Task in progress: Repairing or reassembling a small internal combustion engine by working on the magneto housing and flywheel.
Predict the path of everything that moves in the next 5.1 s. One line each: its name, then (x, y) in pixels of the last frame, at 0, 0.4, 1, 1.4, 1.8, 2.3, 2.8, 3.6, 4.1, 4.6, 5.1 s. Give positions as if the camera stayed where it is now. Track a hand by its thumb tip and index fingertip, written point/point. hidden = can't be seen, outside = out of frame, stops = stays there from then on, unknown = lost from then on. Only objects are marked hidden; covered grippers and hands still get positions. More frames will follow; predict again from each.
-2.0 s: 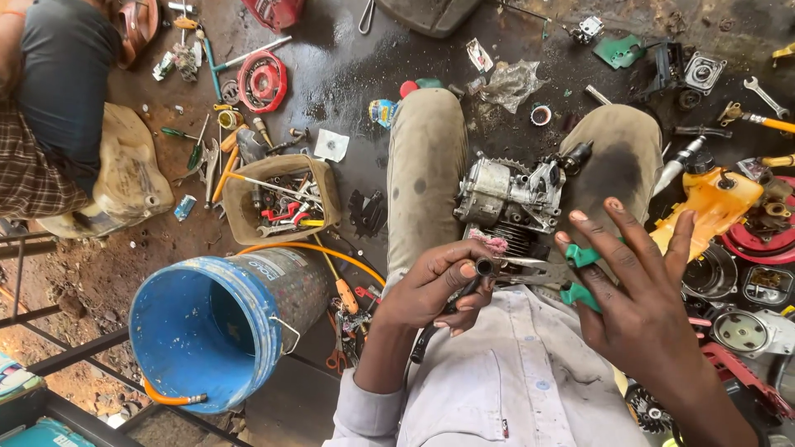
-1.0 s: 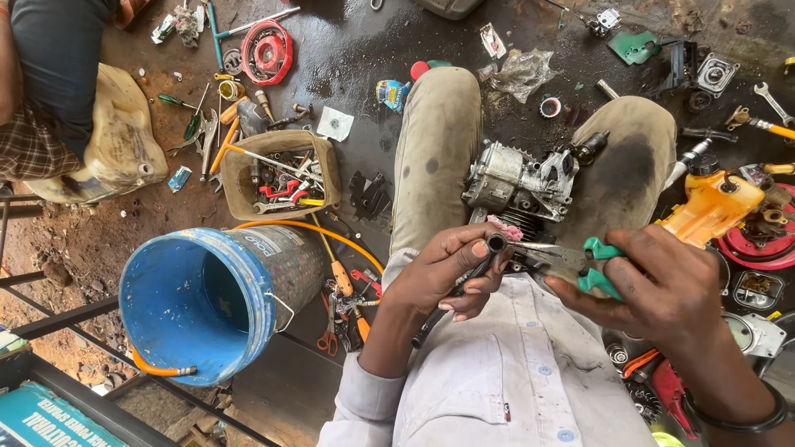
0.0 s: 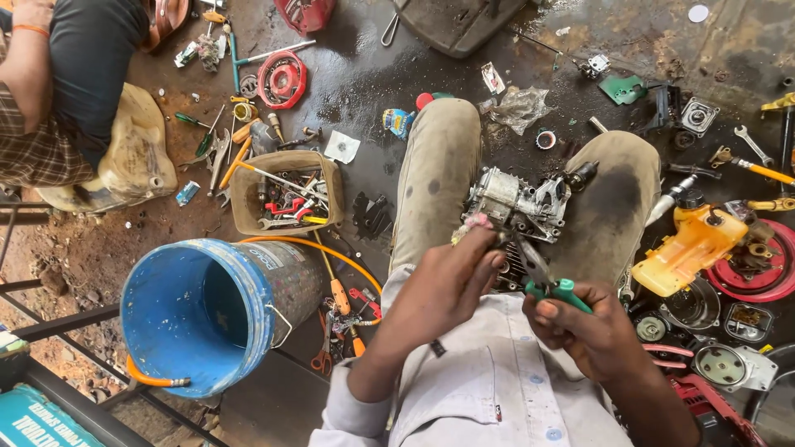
green-handled pliers: (544, 278) (598, 288) (546, 276) (534, 283) (536, 290) (545, 275) (562, 294) (530, 292) (533, 293) (537, 292) (682, 262)
black L-shaped socket wrench: (452, 304) (447, 348) (472, 332) (462, 328) (450, 326) (490, 258) (490, 278) (506, 227) (468, 218) (441, 213) (500, 241)
small multicoloured rag: (473, 226) (486, 260) (508, 253) (504, 273) (501, 269) (483, 235) (475, 267) (433, 253) (439, 260) (448, 243) (453, 207)
left hand: (499, 251)/(495, 244) (490, 286)/(496, 295) (478, 272)/(509, 288) (466, 296)/(496, 329) (484, 295)/(504, 328) (498, 284)/(519, 277) (502, 310)/(467, 316) (488, 265)/(481, 241) (493, 262)/(482, 243) (473, 267)/(475, 255) (473, 223)/(454, 181)
right hand: (547, 305)/(535, 302) (571, 291)/(575, 288) (549, 289)/(540, 252) (546, 304)/(544, 284) (549, 315)/(540, 287) (526, 289)/(557, 282) (556, 328)/(571, 327) (518, 315)/(535, 309) (524, 314)/(542, 331) (528, 303)/(536, 308) (662, 273)/(673, 281)

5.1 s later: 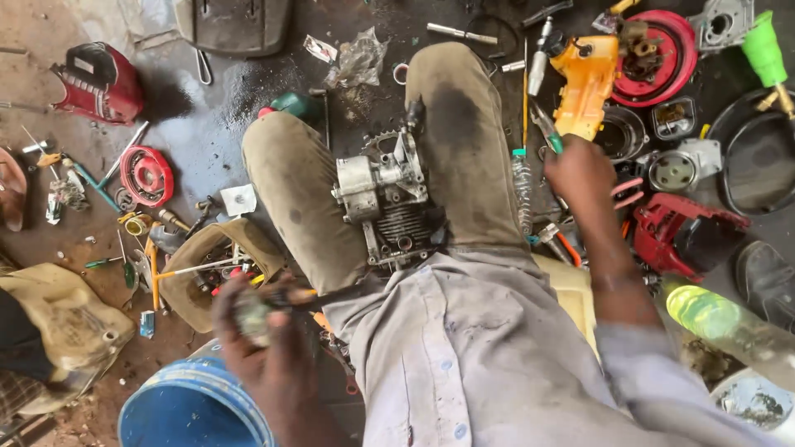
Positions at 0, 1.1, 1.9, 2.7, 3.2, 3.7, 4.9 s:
green-handled pliers: (550, 134) (542, 152) hidden hidden (483, 187) stops
black L-shaped socket wrench: (333, 296) hidden hidden hidden hidden (178, 294) (178, 294)
small multicoloured rag: (255, 314) (217, 277) (336, 222) (334, 248) (364, 281) (352, 223) (326, 281)
left hand: (281, 317)/(243, 283) (234, 282)/(212, 286) (291, 264)/(332, 199) (305, 261)/(346, 186) (252, 298)/(264, 233) (217, 357)/(225, 321) (225, 341)/(242, 314)
right hand: (537, 159)/(552, 157) (534, 170)/(549, 168) (361, 217)/(340, 208) (342, 246)/(323, 236) (377, 283)/(366, 276) (375, 217)/(349, 221) (350, 276)/(328, 271)

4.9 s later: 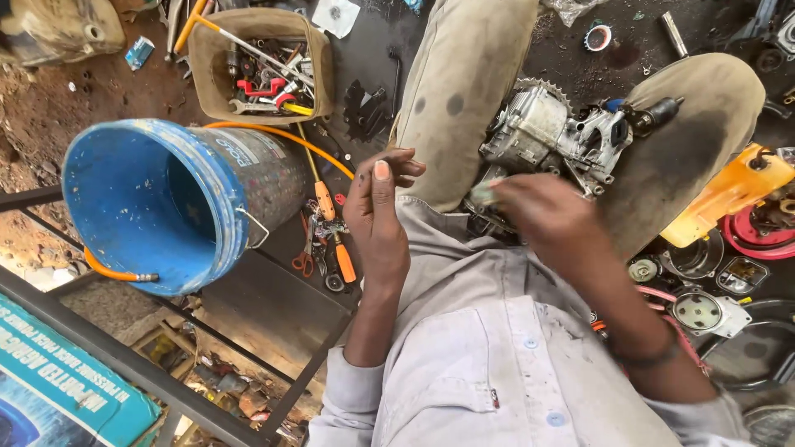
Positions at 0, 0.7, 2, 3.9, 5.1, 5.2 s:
small multicoloured rag: (486, 194) (522, 208) (698, 104) (766, 129) (719, 251) (730, 248)
small metal engine block: (547, 151) (547, 151) (581, 153) (557, 170) (575, 157) (570, 150)
left hand: (380, 167)/(406, 155) (366, 175)/(389, 160) (663, 209)/(660, 105) (678, 121)/(710, 33) (603, 147)/(522, 76) (604, 115)/(529, 64)
right hand: (513, 210)/(502, 188) (539, 206)/(538, 195) (689, 137)/(692, 87) (716, 129)/(715, 115) (687, 227)/(707, 225) (712, 229)/(732, 226)

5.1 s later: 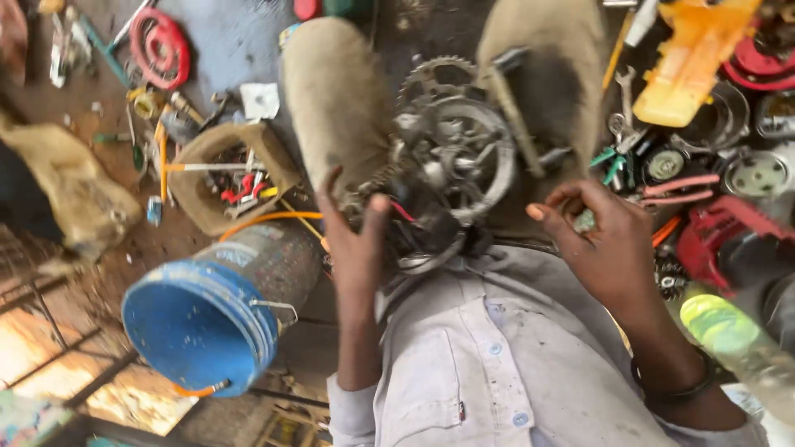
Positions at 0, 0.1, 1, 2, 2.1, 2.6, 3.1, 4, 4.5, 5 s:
small multicoloured rag: (580, 216) (591, 206) (570, 171) hidden hidden hidden (640, 204) (426, 211) hidden hidden
small metal engine block: (437, 180) (435, 174) (444, 176) (459, 157) (452, 155) (445, 156) (532, 150) (516, 161) (489, 168) (433, 171)
pink-handled pliers: (671, 191) (671, 191) (671, 191) (671, 191) (671, 191) (671, 191) (671, 191) (671, 191) (670, 220) (731, 264)
left hand: (393, 208)/(328, 166) (381, 180)/(330, 153) (395, 190)/(344, 141) (396, 180)/(332, 137) (396, 183)/(336, 140) (383, 179)/(336, 145) (452, 236)/(414, 199) (425, 224)/(436, 196) (456, 224)/(370, 145) (388, 199)/(366, 165)
right hand: (540, 208)/(558, 195) (563, 198)/(583, 184) (523, 167)/(570, 144) (496, 175)/(543, 146) (481, 170)/(520, 154) (495, 163)/(497, 162) (629, 217)/(654, 195) (663, 204)/(661, 201) (661, 227)/(673, 234) (716, 248)/(706, 247)

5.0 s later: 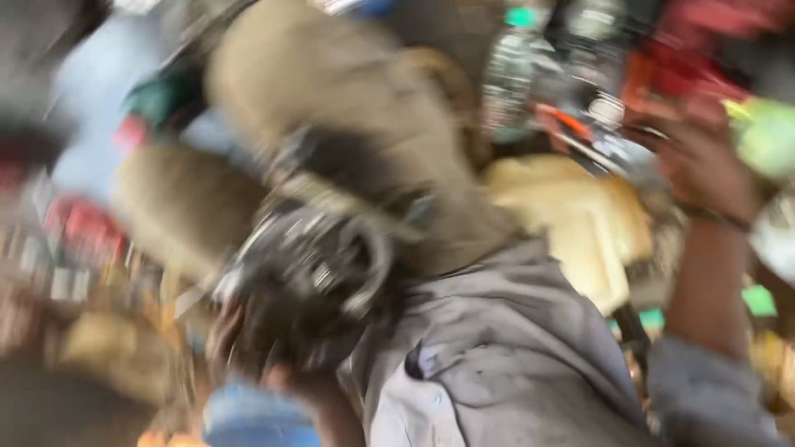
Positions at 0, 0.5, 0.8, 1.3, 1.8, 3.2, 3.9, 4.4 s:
small multicoloured rag: hidden hidden hidden hidden (222, 374) (222, 377) (228, 375) (246, 364)
small metal engine block: (308, 283) (307, 302) (306, 301) (316, 318) (324, 319) (320, 330) (291, 326) (281, 335)
pink-handled pliers: (665, 122) (549, 141) (531, 133) (617, 163) (494, 207) (265, 318) (384, 248) (400, 209)
clear plastic bottle with green cap: (509, 77) (509, 96) (502, 102) (335, 239) (335, 239) hidden hidden hidden
left hand: (277, 350)/(261, 312) (276, 408)/(238, 344) (278, 395)/(237, 345) (304, 392)/(253, 346) (302, 403)/(260, 340) (299, 414)/(260, 345) (302, 377)/(257, 338) (317, 344)/(251, 344)
right hand: (633, 124)/(630, 121) (505, 146)/(547, 111) (515, 152)/(529, 137) (575, 178)/(557, 143) (507, 128)/(464, 111) (294, 236)/(253, 241) (396, 225)/(397, 213) (412, 201)/(378, 177)

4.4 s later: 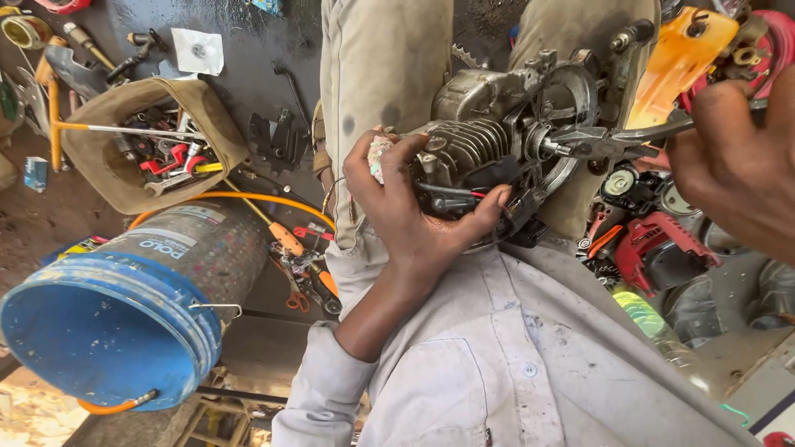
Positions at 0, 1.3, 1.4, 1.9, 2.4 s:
small metal engine block: (497, 149) (492, 161) (493, 163) (494, 156) (482, 161)
pink-handled pliers: (621, 143) (627, 149) (631, 146) (653, 147) (675, 140)
right hand: (699, 134)/(702, 91) (685, 167)/(712, 126) (697, 157)/(737, 136) (730, 207)/(736, 201) (740, 210)/(737, 198)

